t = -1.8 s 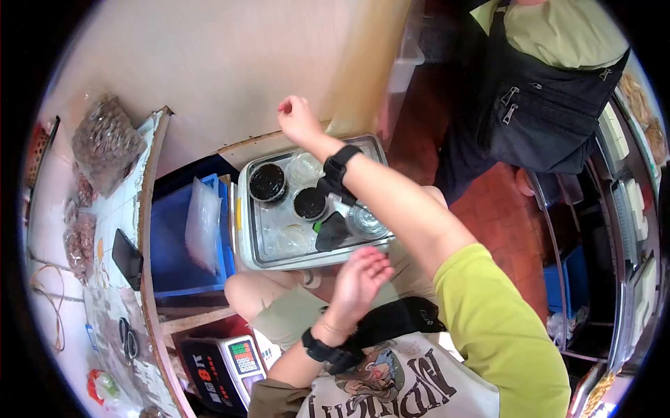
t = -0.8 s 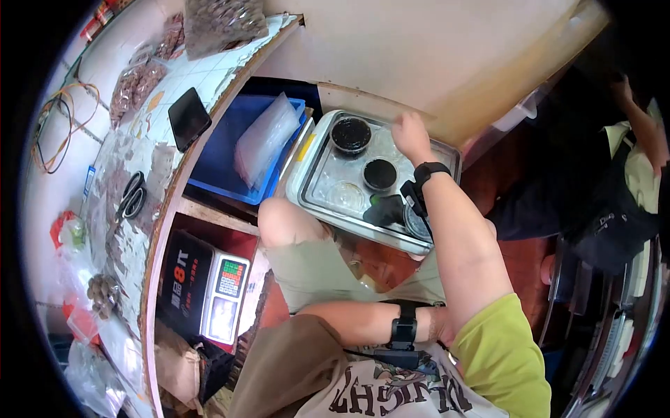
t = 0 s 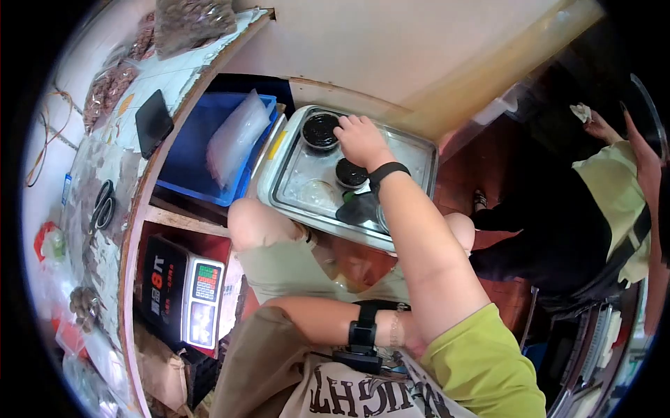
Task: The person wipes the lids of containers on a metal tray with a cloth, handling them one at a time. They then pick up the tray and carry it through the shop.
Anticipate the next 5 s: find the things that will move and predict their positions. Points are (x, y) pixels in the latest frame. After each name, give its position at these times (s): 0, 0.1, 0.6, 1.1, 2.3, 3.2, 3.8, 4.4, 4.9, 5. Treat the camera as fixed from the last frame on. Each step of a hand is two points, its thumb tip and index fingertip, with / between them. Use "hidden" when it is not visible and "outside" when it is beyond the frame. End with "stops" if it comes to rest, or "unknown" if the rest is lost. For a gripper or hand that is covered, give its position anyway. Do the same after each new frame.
green and grey cloth: (357, 209) (357, 209) (357, 209) (355, 205) (353, 208) (355, 218) (366, 201) (347, 204) stops
clear round plastic lid: (319, 194) (319, 194) (319, 194) (319, 194) (305, 181) (341, 173) (342, 195) (335, 161) (339, 176) (341, 180)
left hand: (465, 313)/(476, 335) (466, 311)/(477, 333) (383, 242)/(376, 248) (315, 202)/(299, 202) (281, 187)/(272, 183) (335, 196)/(332, 189) (325, 197)/(325, 190) (324, 187)/(328, 184) (322, 196)/(326, 195) (322, 198)/(325, 196)
right hand: (345, 138)/(343, 132) (344, 137)/(342, 131) (347, 140)/(350, 135) (355, 213)/(351, 208) (362, 178)/(348, 164) (361, 193)/(358, 185) (371, 188)/(366, 173) (350, 188)/(347, 171) (346, 194)/(343, 186) (349, 195)/(347, 190)

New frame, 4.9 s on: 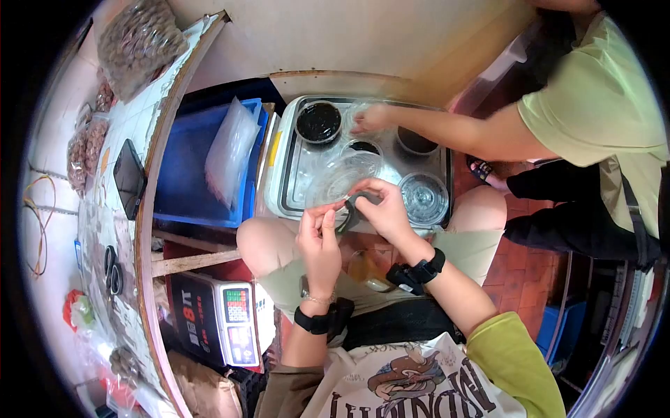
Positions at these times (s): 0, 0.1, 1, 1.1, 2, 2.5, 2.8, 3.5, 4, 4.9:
green and grey cloth: (356, 207) (359, 207) (375, 209) (377, 207) (375, 219) (381, 209) (384, 189) (357, 194) (366, 236) (379, 221)
clear round plastic lid: (343, 180) (346, 184) (347, 192) (347, 195) (337, 202) (348, 228) (353, 223) (336, 226) (303, 205) (301, 225)
left hand: (328, 209)/(334, 206) (328, 212)/(332, 207) (341, 218)/(318, 198) (339, 223)/(320, 198) (337, 212)/(320, 182) (342, 238)/(338, 201) (327, 219)/(333, 193) (310, 207)/(323, 178) (257, 203)/(283, 177) (247, 223)/(277, 194)
right hand: (356, 197)/(351, 189) (360, 198)/(356, 193) (375, 200)/(370, 194) (379, 196)/(372, 188) (374, 205)/(370, 200) (376, 203)/(371, 188) (390, 175)/(398, 160) (330, 197)/(337, 183) (355, 213)/(361, 200) (393, 196)/(391, 189)

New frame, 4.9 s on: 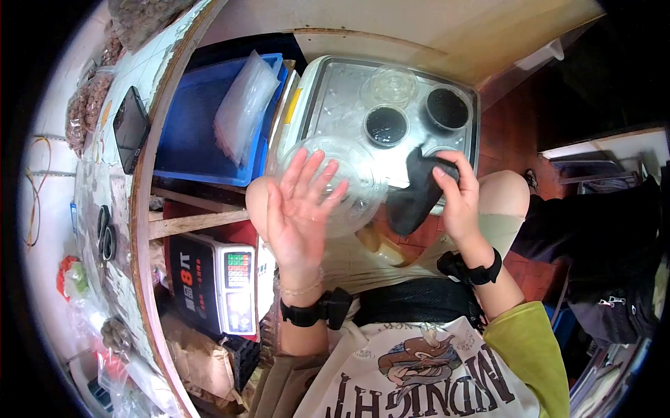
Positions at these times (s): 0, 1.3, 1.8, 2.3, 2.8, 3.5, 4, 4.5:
green and grey cloth: (416, 191) (370, 169) (369, 156) (348, 159) (342, 155) (364, 160) (318, 164) (289, 163)
clear round plastic lid: (330, 186) (342, 193) (359, 197) (339, 208) (343, 188) (374, 181) (327, 208) (354, 190)
left hand: (266, 179)/(303, 148) (301, 227)/(307, 150) (344, 228)/(340, 146) (280, 190)/(337, 152) (337, 193)/(344, 152) (353, 177)/(360, 144) (294, 182)/(330, 144) (377, 203)/(312, 149)
right hand: (435, 165)/(433, 158) (384, 178)/(375, 153) (374, 185)/(365, 148) (352, 206)/(328, 177) (348, 215)/(338, 143) (394, 175)/(380, 132) (336, 259)/(312, 183) (437, 224)/(332, 164)

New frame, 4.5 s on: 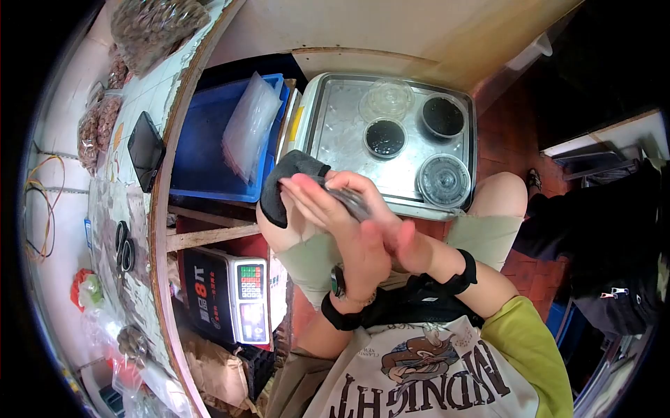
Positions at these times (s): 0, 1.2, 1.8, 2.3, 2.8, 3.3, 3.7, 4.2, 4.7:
green and grey cloth: (293, 180) (377, 214) (386, 184) (386, 193) stops
clear round plastic lid: (345, 201) (363, 200) (262, 224) (296, 196) (358, 158) (384, 137) stops
left hand: (365, 211)/(309, 168) (400, 233)/(405, 173) (200, 240)/(231, 158) (223, 195)/(273, 128) (335, 132)/(348, 143) (368, 147)/(359, 136) (368, 147)/(359, 136) (368, 147)/(366, 123) (380, 152)/(365, 119)
right hand: (412, 225)/(327, 179) (447, 146)/(355, 180) (394, 171)/(374, 146) (380, 190)/(372, 170) (384, 172)/(389, 162) (399, 144)/(405, 127) (401, 143)/(409, 123) (401, 143)/(384, 116) (389, 155)/(374, 113)

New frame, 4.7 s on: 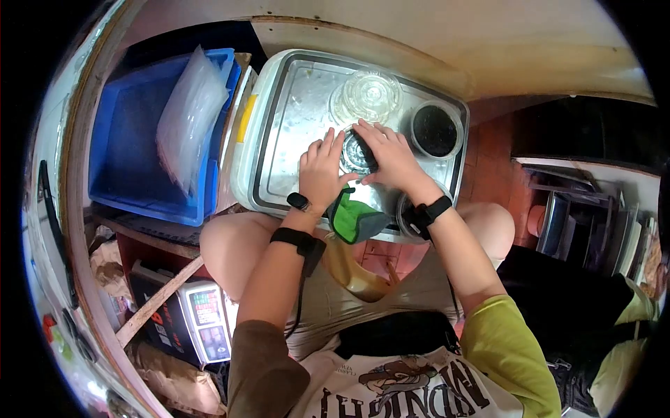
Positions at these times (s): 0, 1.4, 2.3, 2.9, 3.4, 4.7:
green and grey cloth: (356, 218) (356, 218) (356, 218) (356, 218) (356, 218) (331, 202)
clear round plastic lid: (356, 152) (383, 171) stops
clear round plastic lid: (371, 96) (370, 89) (364, 80) (373, 86) (353, 108) (297, 129)
plastic tub of black food: (356, 154) (382, 173) stops
left hand: (356, 173)/(342, 129) (331, 164)/(322, 154) (328, 154)/(315, 141) (312, 141)/(300, 128) (289, 130)/(275, 120) (267, 129)/(266, 111)
right hand: (367, 178)/(356, 123) (390, 101)/(398, 86) (383, 81)/(393, 84) (392, 93)/(399, 90) (368, 108)/(368, 101) (319, 200)/(320, 179)

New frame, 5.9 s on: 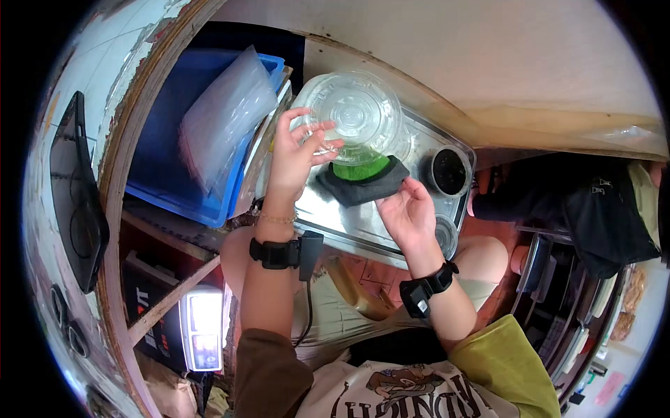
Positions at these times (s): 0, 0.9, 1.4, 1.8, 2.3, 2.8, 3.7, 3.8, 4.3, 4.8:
green and grey cloth: (363, 179) (317, 161) (319, 174) (333, 151) (307, 158) (328, 126) (314, 165) (314, 161) (327, 138) (346, 146)
clear round plastic lid: (351, 117) (342, 141) (330, 134) (326, 146) (322, 136) (320, 136) (316, 136) (318, 133) (324, 138) (332, 143)
left hand: (321, 128)/(308, 109) (302, 135)/(326, 116) (285, 122)/(327, 104) (307, 123)/(333, 99) (273, 122)/(300, 92) (304, 125)/(316, 91) (266, 119)/(305, 94) (270, 118)/(311, 93) (297, 132)/(308, 88) (304, 117)/(317, 85)
right hand: (408, 174)/(395, 161) (322, 175)/(324, 134) (331, 173)/(329, 146) (346, 160)/(335, 132) (308, 188)/(298, 153) (302, 141)/(323, 106) (314, 202)/(304, 172) (308, 200)/(300, 162) (314, 166)/(313, 118) (340, 164)/(339, 118)

